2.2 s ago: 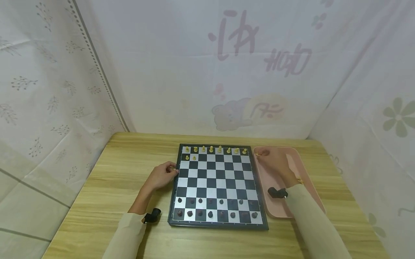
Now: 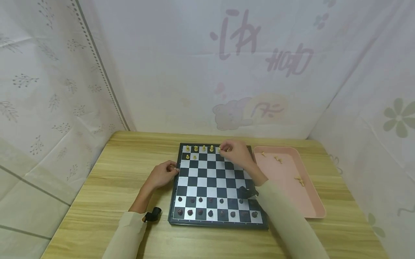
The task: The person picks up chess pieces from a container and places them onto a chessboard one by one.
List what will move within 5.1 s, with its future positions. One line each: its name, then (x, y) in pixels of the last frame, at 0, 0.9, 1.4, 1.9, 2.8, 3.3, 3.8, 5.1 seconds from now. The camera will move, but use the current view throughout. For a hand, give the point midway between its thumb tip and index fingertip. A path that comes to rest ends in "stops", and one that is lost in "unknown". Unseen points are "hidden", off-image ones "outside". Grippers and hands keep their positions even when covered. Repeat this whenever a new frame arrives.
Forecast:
light yellow chess pawn: (220, 150) (204, 154) stops
right hand: (227, 151) (211, 156) (210, 157) (215, 158) (262, 148) (276, 153) (274, 153) (272, 155)

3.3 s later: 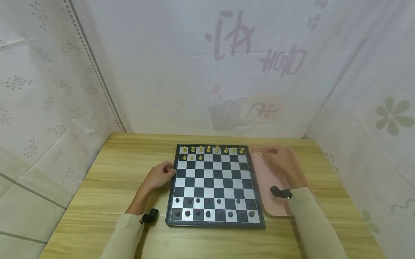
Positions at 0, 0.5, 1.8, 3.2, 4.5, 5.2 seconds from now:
light yellow chess pawn: (260, 154) (260, 153) (261, 154) (244, 145) (210, 156) (209, 157)
right hand: (273, 152) (271, 152) (269, 154) (251, 146) (217, 157) (220, 156)

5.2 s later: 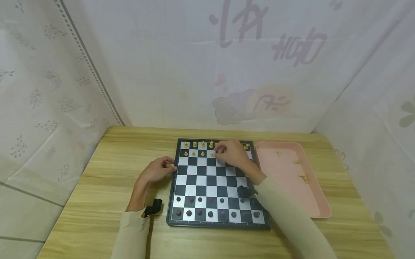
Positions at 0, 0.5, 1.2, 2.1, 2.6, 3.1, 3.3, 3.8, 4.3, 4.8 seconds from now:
light yellow chess pawn: (278, 153) (278, 153) (278, 153) (278, 153) (277, 151) (274, 150) (270, 149) (253, 149) (232, 150) (221, 152)
right hand: (223, 153) (248, 147) (288, 149) (289, 153) (287, 153) (282, 150) (278, 150) (262, 149) (240, 151) (230, 154)

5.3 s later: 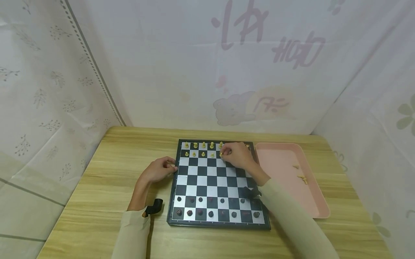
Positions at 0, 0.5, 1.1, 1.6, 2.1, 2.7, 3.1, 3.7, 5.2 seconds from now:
light yellow chess pawn: (296, 167) (296, 167) (296, 167) (296, 166) (295, 164) (288, 164) (280, 163) (273, 157) (235, 150)
right hand: (229, 156) (229, 156) (254, 155) (296, 161) (304, 162) (299, 165) (287, 161) (281, 157) (242, 151)

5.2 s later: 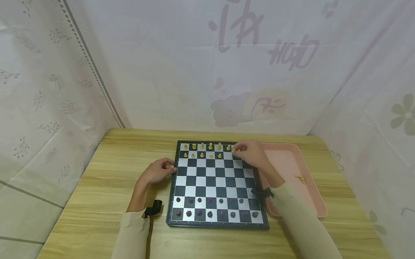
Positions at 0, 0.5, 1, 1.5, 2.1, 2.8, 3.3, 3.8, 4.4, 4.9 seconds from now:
light yellow chess pawn: (299, 177) (299, 177) (299, 177) (299, 177) (299, 177) (299, 177) (299, 177) (299, 177) (304, 174) (306, 172)
right hand: (241, 152) (235, 155) (235, 156) (242, 156) (283, 162) (316, 172) (318, 179) (321, 176) (323, 174) (327, 171)

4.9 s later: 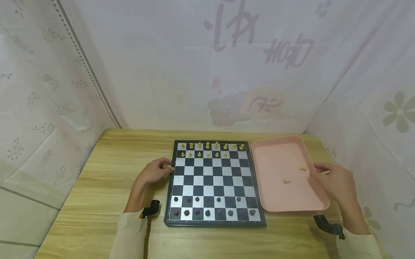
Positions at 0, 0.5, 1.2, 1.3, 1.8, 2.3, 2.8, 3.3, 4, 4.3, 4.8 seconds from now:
light yellow chess pawn: (302, 170) (259, 172) (259, 171) (259, 171) (259, 171) (259, 171) (260, 170) (263, 166) (247, 151) (240, 149) (234, 153)
right hand: (323, 168) (321, 172) (310, 169) (304, 167) (274, 164) (267, 167) (268, 171) (271, 162) (255, 151) (248, 149) (242, 153)

